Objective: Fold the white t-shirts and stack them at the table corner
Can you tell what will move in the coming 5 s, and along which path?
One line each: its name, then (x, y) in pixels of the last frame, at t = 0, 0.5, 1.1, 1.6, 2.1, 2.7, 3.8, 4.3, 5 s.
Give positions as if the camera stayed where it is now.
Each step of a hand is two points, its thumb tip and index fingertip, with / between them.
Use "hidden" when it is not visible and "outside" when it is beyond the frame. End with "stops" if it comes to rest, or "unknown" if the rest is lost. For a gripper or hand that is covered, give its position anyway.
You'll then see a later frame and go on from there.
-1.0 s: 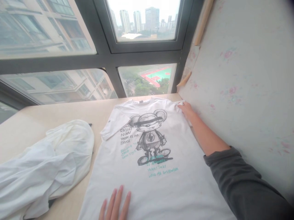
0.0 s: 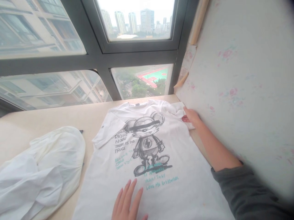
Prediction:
white t-shirt with cartoon mouse print: (147, 162) (146, 163) (146, 162) (150, 158) (152, 158) (152, 158) (149, 176) (149, 171) (148, 170)
left hand: (141, 205)/(145, 188) (173, 219)/(175, 194) (157, 136)/(158, 133) (163, 102)/(160, 100) (163, 97)/(162, 97) (162, 100)/(162, 97) outside outside outside
right hand: (182, 108)/(182, 112) (180, 104)/(180, 100) (184, 117)/(181, 119) (182, 122)/(179, 118) (186, 119)/(182, 117) (186, 121)/(181, 119) (185, 129)/(182, 121) (191, 134)/(188, 126) (191, 125)/(188, 118)

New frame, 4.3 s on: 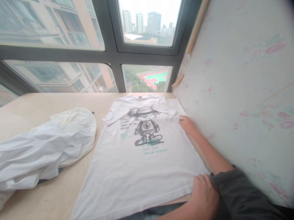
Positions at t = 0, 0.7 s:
left hand: (215, 192)/(211, 192) (214, 183)/(214, 184)
right hand: (181, 122)/(179, 116) (181, 115)/(180, 111)

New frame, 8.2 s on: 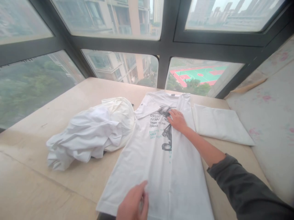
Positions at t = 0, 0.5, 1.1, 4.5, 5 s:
white t-shirt with cartoon mouse print: (161, 150) (160, 151) (161, 151) (172, 155) (171, 151)
left hand: (143, 195)/(147, 183) (122, 134)/(126, 129) (123, 151)/(121, 153) unknown
right hand: (169, 117)/(168, 113) (169, 118)/(168, 113) (170, 117)/(169, 113) (172, 103)/(170, 100) (176, 117)/(172, 115)

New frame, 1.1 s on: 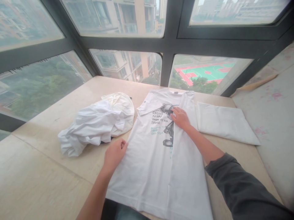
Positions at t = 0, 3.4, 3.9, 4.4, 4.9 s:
white t-shirt with cartoon mouse print: (162, 147) (173, 151) (172, 147) stops
right hand: (172, 115)/(171, 110) (174, 100)/(173, 98) (179, 114)/(174, 113) (183, 126)/(177, 121) (178, 193)/(175, 174)

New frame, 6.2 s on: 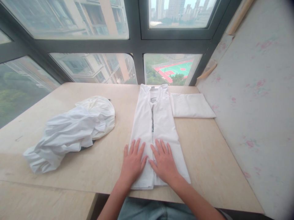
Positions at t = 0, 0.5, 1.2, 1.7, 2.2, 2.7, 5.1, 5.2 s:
left hand: (145, 155)/(145, 143) (149, 158)/(150, 146) (152, 170)/(156, 158) (152, 169)/(155, 158) (153, 168)/(157, 160) (162, 173)/(162, 157) unknown
right hand: (150, 159)/(150, 146) (165, 178)/(162, 171) (191, 186)/(180, 182) (195, 189)/(188, 187) (193, 191)/(186, 186) (166, 144)/(163, 136) (155, 91)/(158, 88) (154, 95)/(156, 91)

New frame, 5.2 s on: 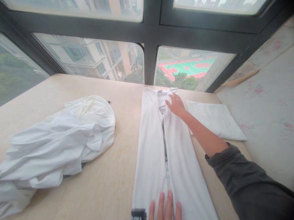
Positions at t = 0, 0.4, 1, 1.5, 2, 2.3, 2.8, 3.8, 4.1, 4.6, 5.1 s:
white t-shirt with cartoon mouse print: (165, 152) (167, 157) (171, 168) (171, 175) outside (170, 155) (168, 152) (165, 163) (164, 185) (166, 187) (166, 185)
right hand: (166, 101)/(169, 96) (161, 121)/(162, 113) (197, 194)/(188, 179) outside outside (200, 147)/(195, 137) (199, 144)/(196, 134) (187, 193)/(183, 173) outside/(186, 200) (200, 175)/(197, 163) (199, 170)/(194, 161)

